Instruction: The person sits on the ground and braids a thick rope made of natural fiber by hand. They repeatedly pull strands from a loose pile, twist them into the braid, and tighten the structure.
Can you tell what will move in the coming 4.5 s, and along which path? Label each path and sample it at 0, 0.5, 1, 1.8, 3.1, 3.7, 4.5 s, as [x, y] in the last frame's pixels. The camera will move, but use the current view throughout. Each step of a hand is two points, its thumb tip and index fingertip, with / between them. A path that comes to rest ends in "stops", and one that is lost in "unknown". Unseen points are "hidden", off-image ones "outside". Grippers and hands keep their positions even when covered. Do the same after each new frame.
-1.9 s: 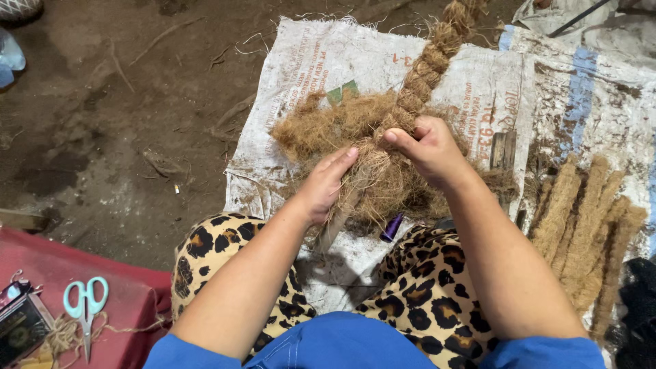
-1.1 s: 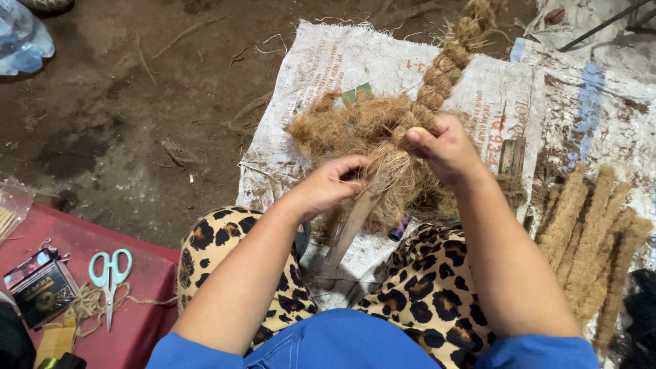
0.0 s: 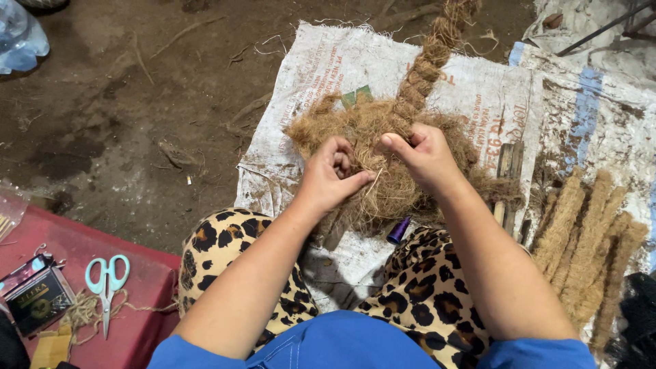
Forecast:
coconut fiber wrapped stick (braid): [408, 108] [419, 99] [419, 98] [399, 102] [416, 102] [406, 106] [402, 105]
left hand: [371, 176]/[351, 158] [368, 167]/[376, 158] [381, 169]/[371, 129] [384, 178]/[382, 164] [375, 162]/[380, 159] [380, 176]/[369, 148] [370, 176]/[370, 140]
right hand: [384, 139]/[383, 144] [391, 126]/[416, 145] [387, 129]/[411, 147] [377, 143]/[380, 149] [386, 140]/[402, 151] [379, 140]/[398, 155] [372, 140]/[389, 157]

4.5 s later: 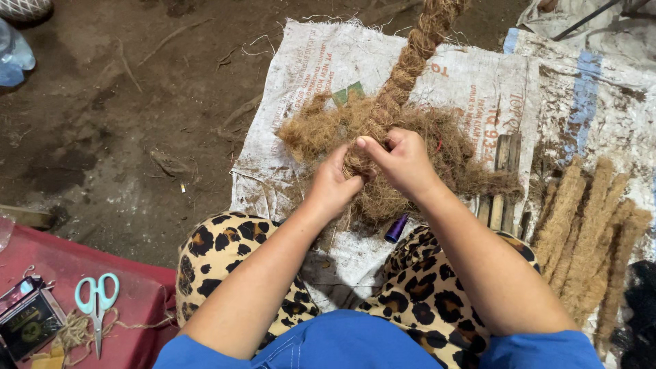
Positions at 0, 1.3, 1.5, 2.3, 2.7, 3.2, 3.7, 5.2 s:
coconut fiber wrapped stick (braid): [390, 106] [398, 105] [387, 114] [352, 115] [368, 119] [381, 120] [371, 116] [377, 119]
left hand: [361, 179]/[359, 142] [358, 161]/[358, 151] [356, 158]/[352, 146] [333, 151]/[337, 143] [343, 155]/[363, 178] [345, 171]/[354, 210] [340, 150]/[371, 162] [355, 176]/[367, 190]
right hand: [361, 143]/[379, 159] [377, 147]/[382, 155] [386, 147]/[397, 155] [378, 158]/[383, 167] [371, 157]/[374, 162] [362, 170]/[383, 177] [373, 155]/[371, 157] [371, 171]/[386, 180]

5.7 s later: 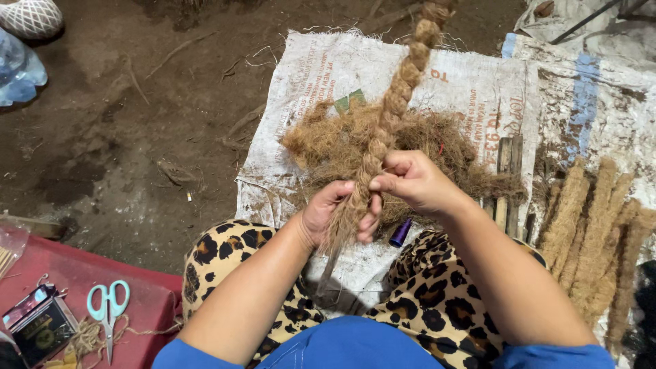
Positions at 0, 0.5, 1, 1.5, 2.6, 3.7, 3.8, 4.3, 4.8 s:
coconut fiber wrapped stick (braid): [385, 131] [384, 109] [366, 104] [371, 107] [380, 123] [408, 118] [411, 115] [459, 108] [483, 107]
left hand: [354, 181]/[376, 208] [365, 173]/[355, 157] [353, 163]/[338, 153] [354, 165]/[362, 154] [366, 167]/[366, 172] [384, 175]/[378, 156] [388, 172]/[378, 152] [316, 127]/[316, 129] [322, 198]/[323, 189]
right hand: [373, 182]/[398, 183] [366, 161]/[382, 168] [374, 169]/[379, 175] [380, 165]/[396, 177] [376, 160]/[376, 165] [373, 152]/[405, 160] [376, 149]/[408, 159] [428, 128]/[437, 139] [436, 148]/[462, 179]

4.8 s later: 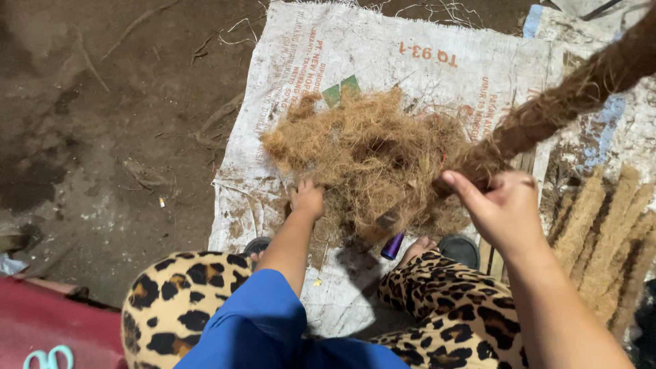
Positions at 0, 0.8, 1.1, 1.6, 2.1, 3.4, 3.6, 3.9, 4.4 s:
coconut fiber wrapped stick (braid): [518, 133] [505, 122] [512, 125] [516, 138] [557, 135] [535, 118] [536, 120] [528, 129] [484, 106]
clump of golden coconut fiber: [338, 125] [338, 125] [329, 136] [333, 140] [341, 138] [381, 107] [366, 146] [377, 167] [360, 164]
left hand: [319, 206]/[319, 195] [317, 170]/[317, 171] [306, 132]/[308, 123] [324, 190]/[316, 184] [334, 182]/[315, 165] [360, 72]/[343, 82] [346, 84]/[339, 83] [347, 102]/[353, 102] [328, 109]/[338, 109]
right hand: [455, 179]/[485, 218] [443, 171]/[486, 210] [448, 171]/[484, 210] [452, 178]/[481, 216] [452, 198]/[502, 229] [472, 150]/[505, 174] [467, 157]/[478, 179] [436, 182]/[435, 155] [405, 175]/[409, 178]

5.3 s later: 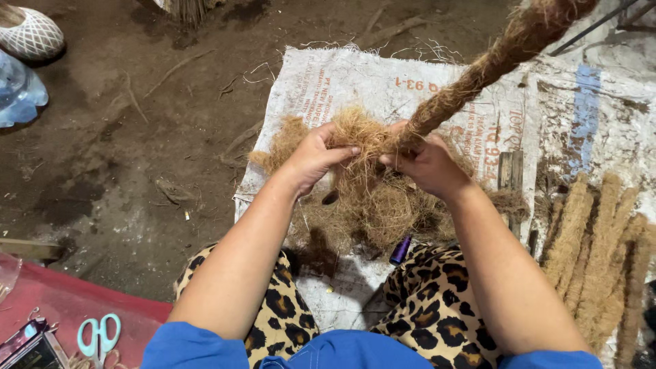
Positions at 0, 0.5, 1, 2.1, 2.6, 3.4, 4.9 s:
coconut fiber wrapped stick (braid): [443, 105] [427, 106] [436, 101] [449, 111] [404, 117] [429, 109] [432, 104]
clump of golden coconut fiber: [359, 146] [344, 155] [356, 150] [328, 135] [335, 125] [191, 79] [373, 168]
left hand: [357, 152]/[340, 122] [328, 145]/[335, 143] [350, 145]/[333, 131] [298, 102]/[298, 115] [314, 102]/[335, 105] [189, 76]/[162, 72] [344, 170]/[354, 163]
right hand: [381, 160]/[392, 161] [387, 163]/[431, 172] [391, 145]/[415, 159] [407, 156]/[420, 165] [360, 188]/[364, 170] [393, 150]/[388, 140] [401, 137]/[419, 145]

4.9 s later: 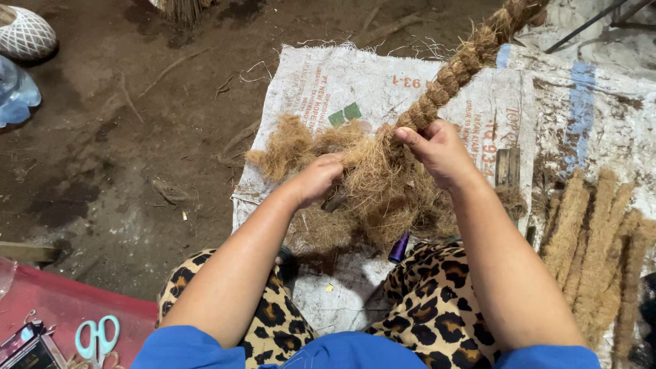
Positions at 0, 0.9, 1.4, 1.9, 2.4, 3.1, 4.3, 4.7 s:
coconut fiber wrapped stick (braid): [430, 103] [421, 110] [413, 110] [412, 112] [421, 110] [436, 114] [491, 104] [505, 101]
clump of golden coconut fiber: [371, 166] [379, 183] [372, 184] [371, 183] [372, 181] [368, 179] [365, 143] [349, 129]
left hand: [342, 168]/[351, 161] [371, 200]/[372, 164] [369, 201]/[372, 174] [361, 200]/[368, 175] [359, 186]/[365, 175] [360, 185]/[361, 184] [362, 221]/[356, 219] [410, 269]/[404, 277]
right hand: [399, 135]/[417, 144] [399, 133]/[415, 137] [384, 149]/[400, 154] [387, 144]/[407, 145] [392, 140]/[408, 143] [378, 178]/[428, 182] [424, 134]/[467, 156] [413, 131]/[450, 161]

